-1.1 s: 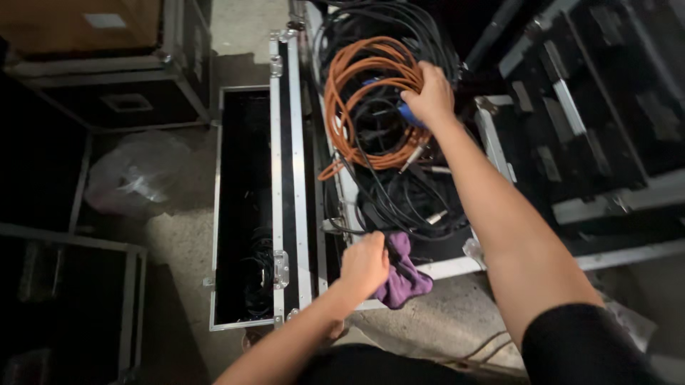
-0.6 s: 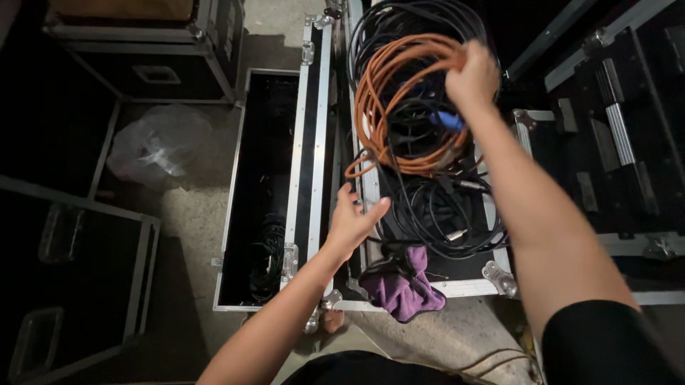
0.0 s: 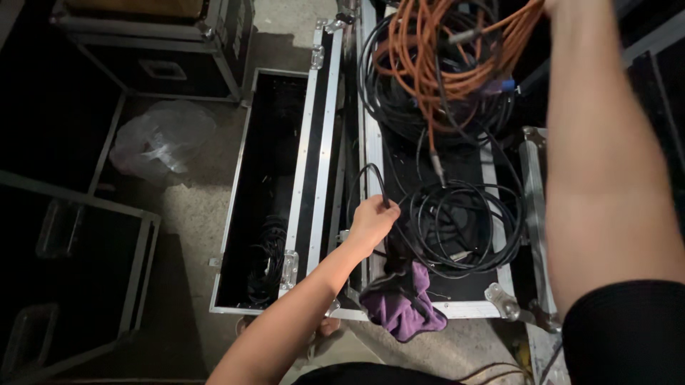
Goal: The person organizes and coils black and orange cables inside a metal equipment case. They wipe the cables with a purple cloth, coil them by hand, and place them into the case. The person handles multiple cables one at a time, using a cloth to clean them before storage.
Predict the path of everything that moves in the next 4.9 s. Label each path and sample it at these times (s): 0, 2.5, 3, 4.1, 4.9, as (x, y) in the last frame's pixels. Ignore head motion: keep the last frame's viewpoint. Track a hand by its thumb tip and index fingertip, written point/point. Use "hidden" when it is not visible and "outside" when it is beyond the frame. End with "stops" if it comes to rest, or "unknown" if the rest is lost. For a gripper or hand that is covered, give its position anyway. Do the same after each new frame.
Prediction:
coiled orange cable bundle: (455, 48) (543, 144) stops
black audio cable: (460, 227) outside outside outside (268, 351)
left hand: (396, 210)/(395, 211) (528, 234)/(535, 224) (597, 315)/(602, 307) (459, 230)/(462, 227) outside
right hand: outside outside outside outside (339, 352)/(321, 335)

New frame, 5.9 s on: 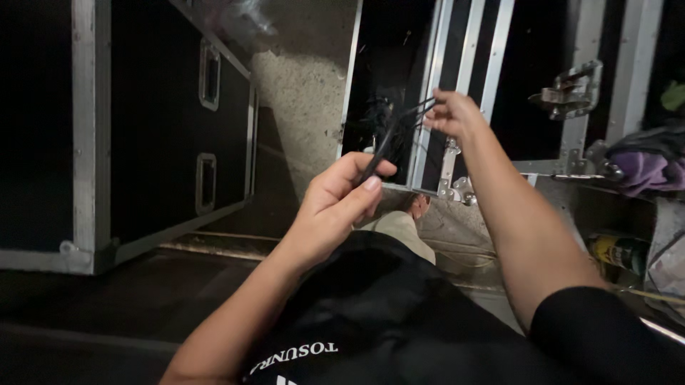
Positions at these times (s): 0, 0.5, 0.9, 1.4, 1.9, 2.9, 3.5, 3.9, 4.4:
black audio cable: (394, 128) (422, 147) (452, 172) (453, 145) (450, 154) (324, 134) (354, 146) (380, 101) (397, 119)
purple and grey cloth: (645, 166) (645, 166) (645, 166) (626, 166) (629, 153) (363, 133) (401, 148) (405, 101) (471, 33)
left hand: (374, 182)/(390, 174) (452, 213)/(456, 199) (450, 174)/(469, 121) (431, 154)/(446, 141) (456, 138)/(471, 135) (371, 104)/(370, 113) (377, 116)/(388, 108) (393, 114)/(390, 106) (336, 174)/(337, 165)
right hand: (435, 87)/(431, 96) (494, 101)/(445, 107) (500, 193)/(471, 183) (659, 141)/(681, 143) (675, 117)/(671, 118) (406, 132)/(405, 110) (415, 130)/(403, 121) (407, 106)/(401, 97) (481, 18)/(470, 12)

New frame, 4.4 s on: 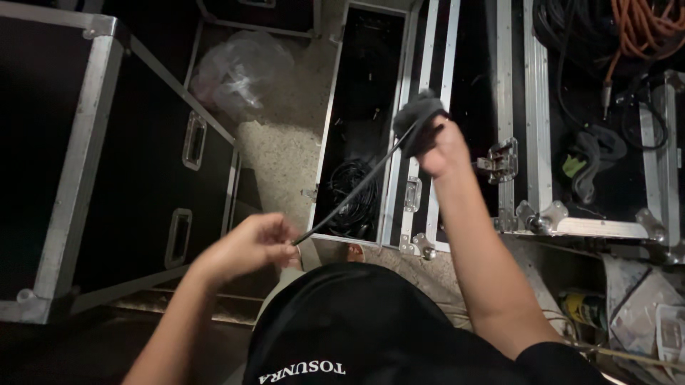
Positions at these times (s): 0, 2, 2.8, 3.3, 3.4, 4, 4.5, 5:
black audio cable: (359, 190) (391, 189) (397, 199) (387, 187) (382, 191) (390, 200) (381, 185) (380, 187)
purple and grey cloth: (420, 120) (458, 106) (460, 107) (450, 104) (467, 90) (429, 137) (418, 189) (415, 153)
left hand: (300, 242)/(302, 233) (382, 214)/(386, 213) (438, 142)/(443, 138) (375, 218)/(374, 222) (360, 232)/(360, 232) (401, 169)/(404, 160) (390, 159)/(401, 163) (393, 181)/(387, 194)
right hand: (426, 109)/(417, 105) (494, 69)/(467, 78) (495, 78)/(474, 82) (477, 92)/(459, 85) (498, 78)/(480, 67) (440, 134)/(429, 123) (437, 161)/(426, 162) (408, 192)/(402, 170)

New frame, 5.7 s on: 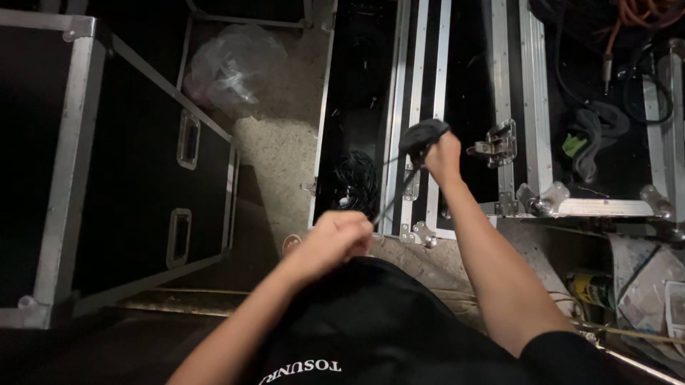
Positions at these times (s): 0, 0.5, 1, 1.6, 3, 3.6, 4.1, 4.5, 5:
black audio cable: (375, 192) (365, 196) (367, 190) (398, 174) (352, 147) (415, 151) (387, 161) (366, 117) (373, 98)
purple and grey cloth: (423, 139) (454, 102) (474, 123) (437, 135) (419, 153) (492, 87) (507, 153) (513, 168) (502, 180)
left hand: (368, 222)/(368, 238) (423, 117)/(432, 135) (412, 121)/(417, 142) (418, 173)/(408, 201) (228, 114)/(259, 171) (393, 174)/(393, 167) (373, 122)/(371, 124) (323, 77)/(328, 91) (322, 65)/(325, 79)
right hand: (431, 138)/(423, 126) (443, 117)/(439, 93) (470, 136)/(453, 120) (432, 139)/(436, 127) (431, 151)/(427, 146) (551, 66)/(528, 52) (553, 115)/(538, 103) (565, 145)/(546, 131) (515, 179)/(514, 157)

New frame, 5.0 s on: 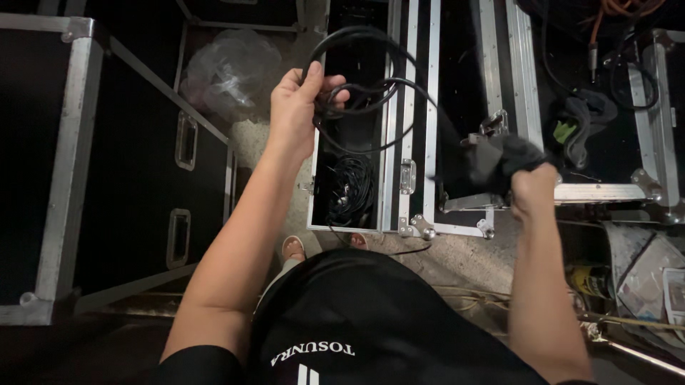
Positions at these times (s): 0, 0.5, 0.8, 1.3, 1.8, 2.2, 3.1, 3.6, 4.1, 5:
black audio cable: (366, 94) (355, 110) (370, 124) (385, 137) (387, 123) (389, 133) (401, 123) (465, 100) (446, 96) (436, 134)
purple and grey cloth: (498, 163) (585, 123) (594, 121) stops
left hand: (315, 63)/(319, 77) (324, 81)/(323, 92) (349, 88)/(348, 96) (359, 129)/(372, 117) (347, 120)/(353, 116) (368, 122)/(364, 83) (309, 123)/(291, 110) (313, 121)/(309, 103) (368, 159)/(358, 122) (372, 116)/(370, 103)
right hand: (510, 168)/(508, 146) (604, 124)/(612, 107) (526, 127)/(536, 117) (392, 118)/(381, 121) (430, 86)/(404, 96) (421, 103)/(394, 122) (462, 75)/(434, 89) (557, 48)/(523, 62) (531, 40)/(497, 51) (508, 80)/(477, 94)

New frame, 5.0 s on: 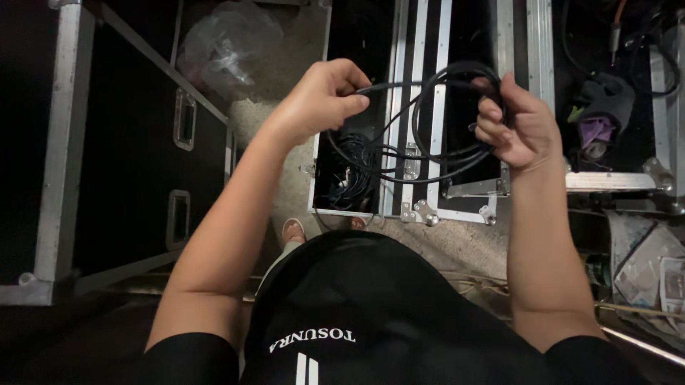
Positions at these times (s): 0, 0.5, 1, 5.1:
black audio cable: (433, 126) (410, 129) (389, 150) (464, 131)
left hand: (368, 105)/(367, 91) (370, 108)/(374, 128) (250, 63)/(251, 58) (492, 19)/(489, 39)
right hand: (511, 74)/(478, 86) (475, 71)/(460, 80) (649, 51)/(636, 61) outside/(683, 90)

